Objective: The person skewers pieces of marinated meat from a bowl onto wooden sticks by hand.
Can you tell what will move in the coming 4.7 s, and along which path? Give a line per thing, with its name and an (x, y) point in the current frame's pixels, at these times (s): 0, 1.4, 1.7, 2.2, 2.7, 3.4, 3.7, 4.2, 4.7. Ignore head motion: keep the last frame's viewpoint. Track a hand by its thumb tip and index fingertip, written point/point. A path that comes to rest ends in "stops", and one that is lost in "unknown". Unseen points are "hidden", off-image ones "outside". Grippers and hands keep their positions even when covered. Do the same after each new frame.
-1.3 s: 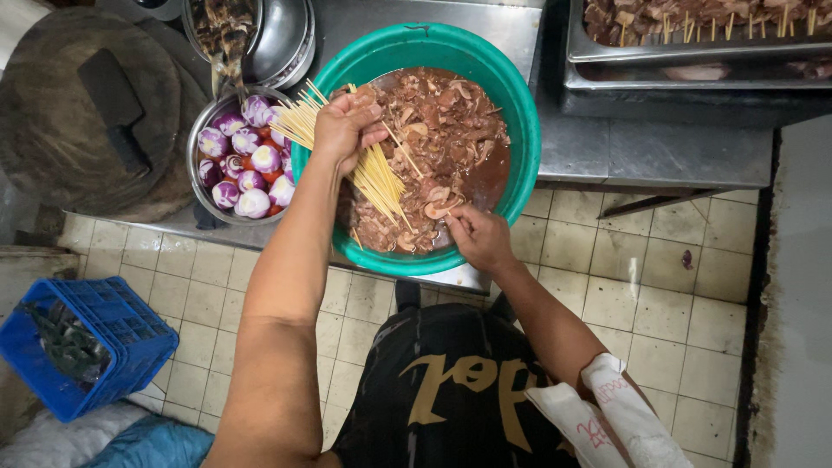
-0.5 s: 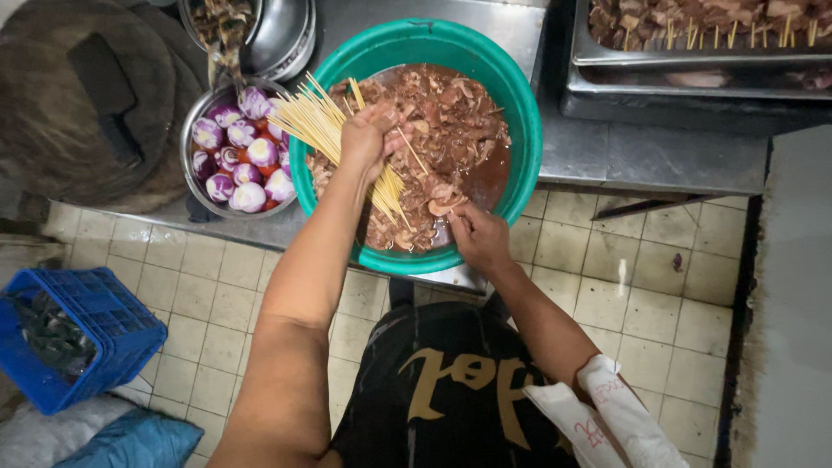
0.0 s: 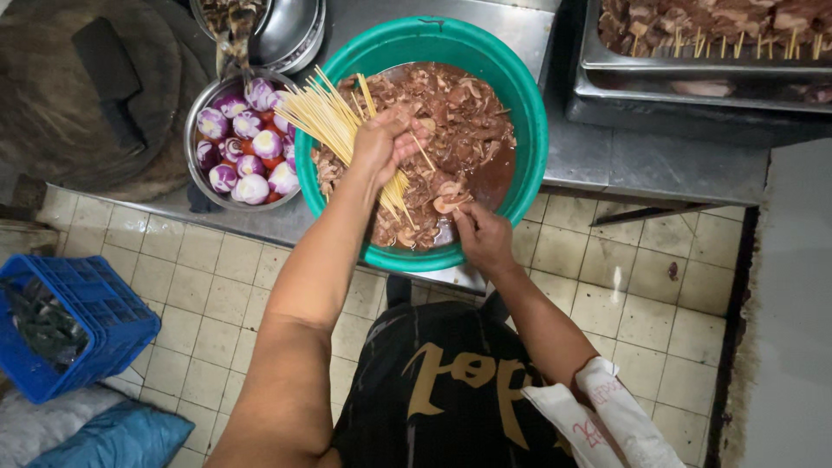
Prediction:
wooden skewer with meat: (435, 174) (434, 179) (437, 177) (439, 160) (433, 152) (467, 138) (443, 145) (423, 156) (424, 158)
marinated meat piece: (417, 124) (410, 125) (421, 129) (435, 169) hidden hidden hidden hidden hidden
marinated meat piece: hidden hidden hidden hidden hidden hidden (380, 92) (382, 82) (395, 79)
left hand: (403, 115)/(411, 110) (396, 104)/(402, 106) (405, 110)/(414, 110) (438, 161)/(444, 160) (456, 158)/(443, 158) (429, 109)/(426, 102) (379, 92)/(381, 83) (373, 78)/(383, 70) (378, 69)/(386, 68)

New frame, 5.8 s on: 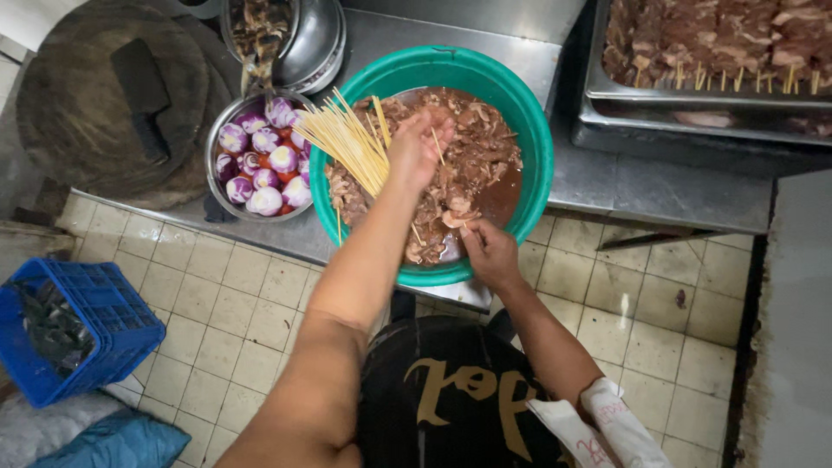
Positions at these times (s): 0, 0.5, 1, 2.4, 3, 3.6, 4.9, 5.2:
wooden skewer with meat: (449, 179) (433, 186) (441, 186) (443, 174) (449, 169) (460, 171) (439, 185) (432, 188)
marinated meat piece: (438, 124) (389, 124) (418, 126) (442, 165) (446, 165) hidden hidden hidden
fatty marinated meat piece: hidden hidden hidden hidden hidden hidden (389, 109) (370, 117)
left hand: (425, 113)/(430, 109) (383, 103)/(393, 105) (410, 109)/(420, 108) (456, 159)/(451, 156) (464, 165)/(459, 154) (416, 161)/(439, 148) (399, 112)/(396, 127) (374, 106)/(373, 107)

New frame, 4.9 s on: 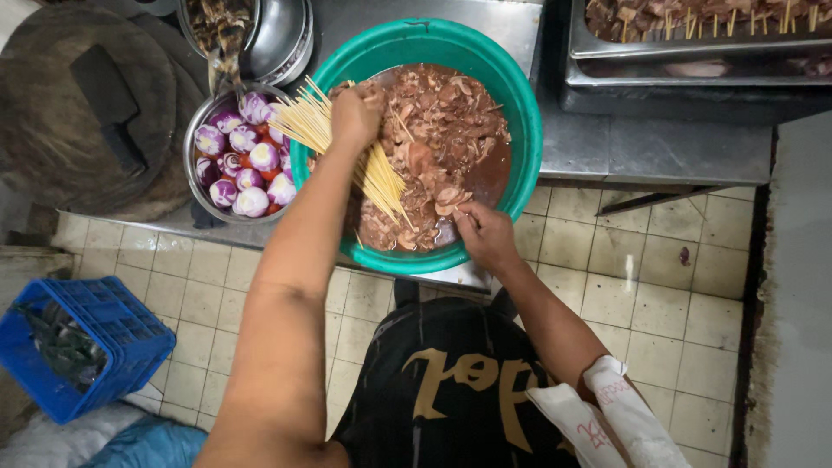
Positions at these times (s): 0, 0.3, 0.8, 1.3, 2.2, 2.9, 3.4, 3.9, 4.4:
fatty marinated meat piece: (369, 94) (350, 104) (352, 98) (359, 98) (373, 107) (384, 116) (392, 120) (401, 126) (412, 134)
left hand: (379, 95)/(378, 111) (353, 92)/(352, 93) (364, 98)/(364, 91) (365, 105)/(366, 89) (388, 117)/(387, 105) (391, 113)/(390, 110) (398, 116)/(404, 113) (386, 116)/(396, 115) (399, 117)/(408, 119)

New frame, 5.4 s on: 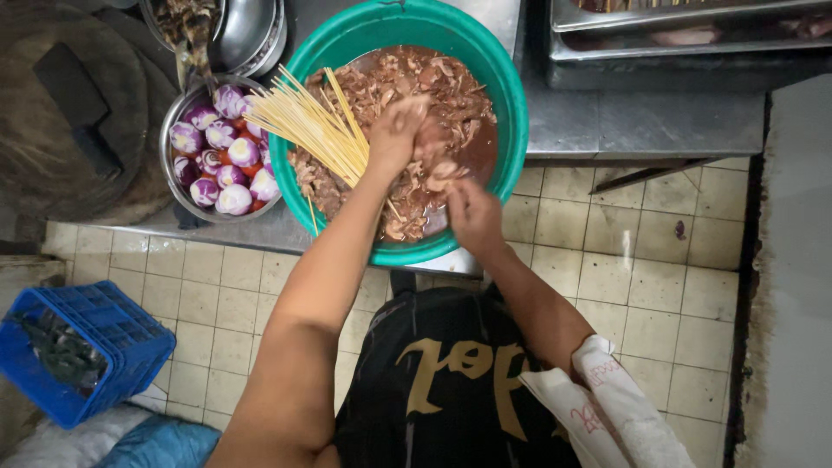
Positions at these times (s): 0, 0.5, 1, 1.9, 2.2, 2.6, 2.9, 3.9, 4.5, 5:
wooden skewer with meat: (432, 140) (455, 123) (432, 136) (406, 156) (408, 149) (405, 155) (407, 156) (401, 160) (404, 160) (410, 152)
marinated meat piece: hidden hidden (355, 109) (350, 113) (355, 113) (358, 101) (362, 95) (362, 104) (368, 102) (385, 111)
left hand: (417, 115)/(418, 107) (410, 110)/(415, 90) (341, 81)/(353, 85) (346, 87)/(352, 93) (346, 92)/(345, 88) (356, 91)/(351, 88) (360, 81)/(359, 80) (342, 89)/(348, 87) (357, 92)/(361, 88) (378, 104)/(387, 102)
right hand: (452, 190)/(450, 188) (464, 180)/(461, 185) (456, 188)/(450, 186) (448, 201)/(446, 198) (447, 197)/(446, 195) (438, 201)/(438, 199) (438, 201)/(440, 200) (440, 203)/(444, 207) (439, 201)/(442, 204) (442, 197)/(445, 199)

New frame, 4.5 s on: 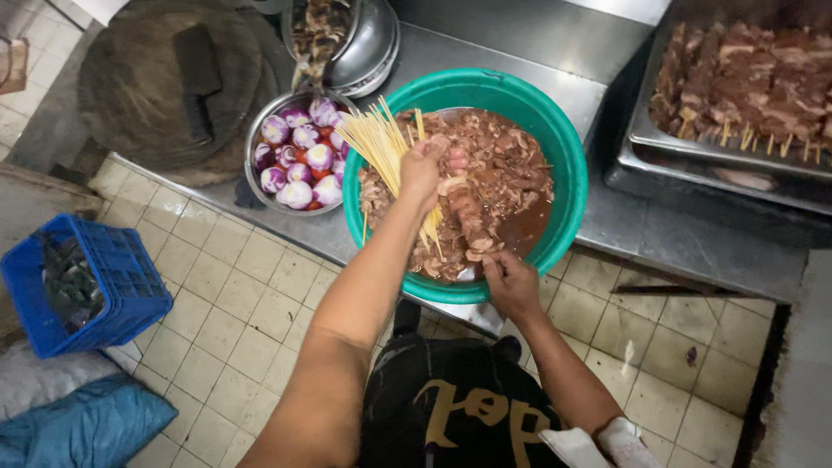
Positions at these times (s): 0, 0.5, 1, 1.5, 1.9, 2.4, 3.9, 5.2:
wooden skewer with meat: (465, 211) (473, 206) (468, 207) (469, 208) (478, 207) (494, 199) (473, 211) (470, 206)
marinated meat piece: (447, 151) (460, 163) (445, 156) (457, 167) hidden hidden hidden hidden
left hand: (441, 140)/(445, 137) (456, 156)/(464, 157) (431, 137)/(445, 132) (448, 150)/(462, 154) (466, 167)/(468, 161) (454, 204)/(445, 195) (447, 152)/(445, 148) (429, 142)/(438, 136)
right hand: (486, 257)/(487, 261) (491, 255)/(492, 257) (489, 258)/(490, 262) (484, 260)/(487, 263) (494, 253)/(493, 256) (504, 250)/(500, 253) (492, 260)/(494, 268) (495, 259)/(493, 266)

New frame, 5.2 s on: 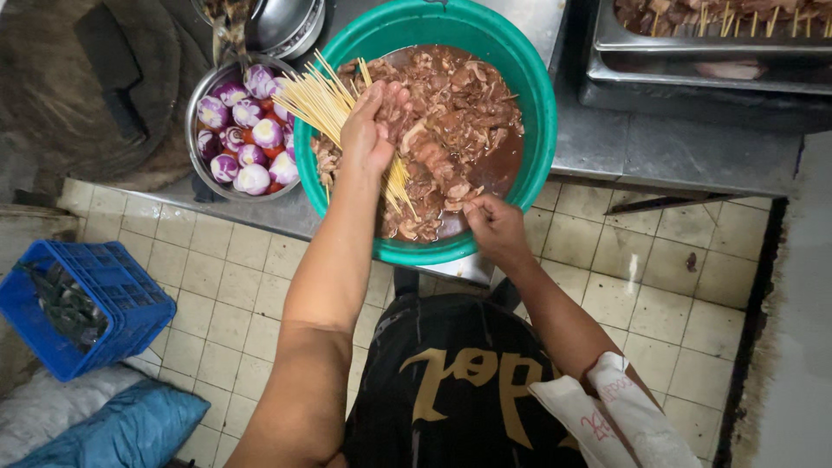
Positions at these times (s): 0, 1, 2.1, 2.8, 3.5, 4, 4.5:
wooden skewer with meat: (432, 156) (436, 164) (444, 154) (459, 143) (466, 162) (579, 78) outside
marinated meat piece: (393, 109) (413, 126) (427, 123) hidden hidden hidden hidden
left hand: (374, 92)/(382, 83) (405, 105)/(416, 102) (444, 123)/(435, 91) (445, 115)/(456, 112) (473, 157)/(474, 143) (448, 196)/(446, 177) (429, 207)/(429, 196)
right hand: (468, 208)/(468, 215) (461, 211)/(466, 215) (468, 202)/(469, 202) (480, 209)/(471, 203) (481, 208)/(478, 205) (598, 170)/(591, 163) outside

